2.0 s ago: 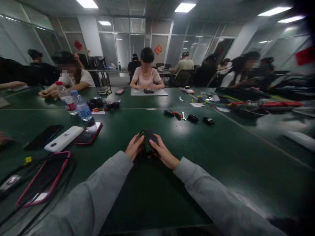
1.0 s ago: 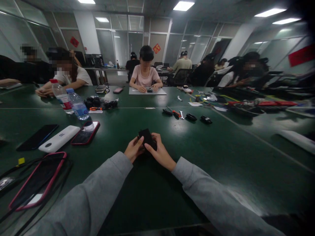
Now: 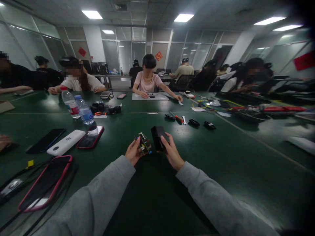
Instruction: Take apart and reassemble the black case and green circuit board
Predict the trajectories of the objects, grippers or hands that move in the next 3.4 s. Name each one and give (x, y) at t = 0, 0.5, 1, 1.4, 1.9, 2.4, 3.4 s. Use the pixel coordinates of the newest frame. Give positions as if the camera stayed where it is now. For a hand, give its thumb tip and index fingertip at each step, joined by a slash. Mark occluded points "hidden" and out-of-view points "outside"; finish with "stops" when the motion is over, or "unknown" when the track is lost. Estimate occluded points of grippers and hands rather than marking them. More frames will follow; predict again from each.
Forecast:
black plastic case: (158, 138) (158, 138) (155, 143) (155, 146) stops
green circuit board: (144, 144) (141, 141) (139, 142) (140, 143) (142, 145) (153, 143) (154, 140)
left hand: (140, 139)/(143, 138) (136, 136)/(140, 136) (133, 136)/(139, 138) (134, 136)/(139, 138) (142, 141)/(141, 141) (148, 143)/(145, 141) (132, 135)/(132, 134)
right hand: (163, 138)/(164, 134) (162, 140)/(160, 137) (160, 141)/(157, 140) (167, 138)/(165, 134) (147, 158)/(144, 142) (155, 148)/(154, 136) (154, 144)/(153, 133)

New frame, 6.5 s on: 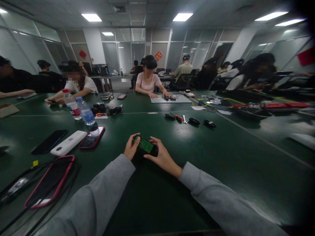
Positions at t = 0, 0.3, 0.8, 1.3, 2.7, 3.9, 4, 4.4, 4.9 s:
black plastic case: (147, 148) (146, 147) (145, 147) (146, 147) (150, 144) (159, 139) (157, 140) (153, 142) (154, 143)
left hand: (139, 138)/(140, 135) (139, 138)/(140, 134) (140, 139)/(140, 133) (142, 140)/(143, 135) (146, 143)/(148, 141) (140, 139)/(142, 138) stops
right hand: (146, 157)/(151, 138) (149, 153)/(149, 140) (150, 153)/(147, 142) (150, 155)/(147, 142) (150, 148)/(154, 140) (160, 139)/(162, 134) (159, 139)/(161, 135) (157, 142)/(155, 138) (155, 145)/(156, 137)

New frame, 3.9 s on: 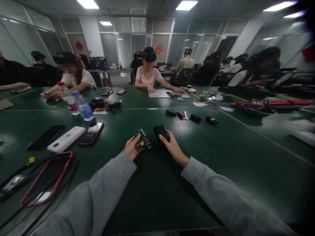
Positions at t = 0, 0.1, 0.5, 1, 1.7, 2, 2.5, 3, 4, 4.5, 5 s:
black plastic case: (161, 136) (159, 136) (155, 140) (156, 140) (156, 139) stops
green circuit board: (143, 140) (143, 140) (144, 141) (144, 141) (143, 140) (143, 140) (144, 141) (151, 137) (152, 144) (156, 142) (183, 124)
left hand: (141, 135)/(142, 134) (141, 135)/(142, 134) (141, 135)/(143, 135) (141, 136)/(143, 134) (140, 135)/(143, 134) (140, 135)/(143, 134) (144, 139)/(141, 136) (144, 138)/(141, 136) (150, 143)/(149, 141) (150, 146)/(150, 140) (135, 132)/(142, 134)
right hand: (161, 135)/(164, 130) (161, 136)/(162, 131) (158, 139)/(156, 134) (156, 142)/(157, 134) (165, 134)/(162, 133) (160, 141)/(158, 134) (145, 154)/(145, 139) (156, 141)/(159, 130) (154, 142)/(150, 137) (158, 137)/(152, 136) (182, 121)/(184, 115)

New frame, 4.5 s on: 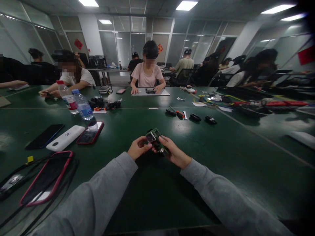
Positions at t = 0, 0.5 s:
green circuit board: (157, 142) (184, 123)
left hand: (151, 145)/(151, 140) (136, 131)/(142, 133)
right hand: (159, 137)/(153, 136) (183, 120)/(185, 115)

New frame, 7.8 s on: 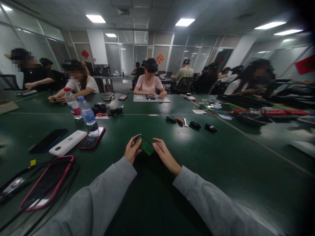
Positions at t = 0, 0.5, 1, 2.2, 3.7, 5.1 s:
black plastic case: (147, 146) (154, 144) (152, 144) (156, 140) (152, 145) (152, 145)
green circuit board: (146, 146) (148, 146) (146, 148) (142, 143) (143, 142) (153, 138)
left hand: (141, 140)/(140, 135) (146, 143)/(145, 140) (147, 144)/(146, 141) (138, 138)/(143, 137) (142, 139)/(141, 134) (142, 144)/(139, 133)
right hand: (154, 146)/(153, 140) (154, 148)/(154, 140) (152, 150)/(153, 140) (162, 140)/(158, 138) (145, 158)/(147, 143) (153, 141)/(156, 137)

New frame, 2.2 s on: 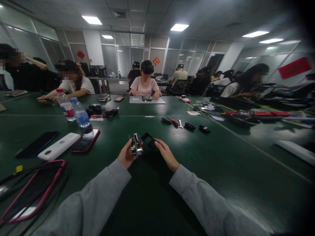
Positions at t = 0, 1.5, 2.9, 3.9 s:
black plastic case: (150, 142) (146, 147) stops
green circuit board: (136, 146) (138, 144) (148, 141) (147, 145)
left hand: (132, 140)/(137, 140) (136, 142)/(136, 136) (137, 146)/(134, 136) (137, 148)/(135, 137)
right hand: (157, 142)/(153, 140) (140, 161)/(141, 146) (148, 143)/(151, 139) (147, 149)/(149, 143)

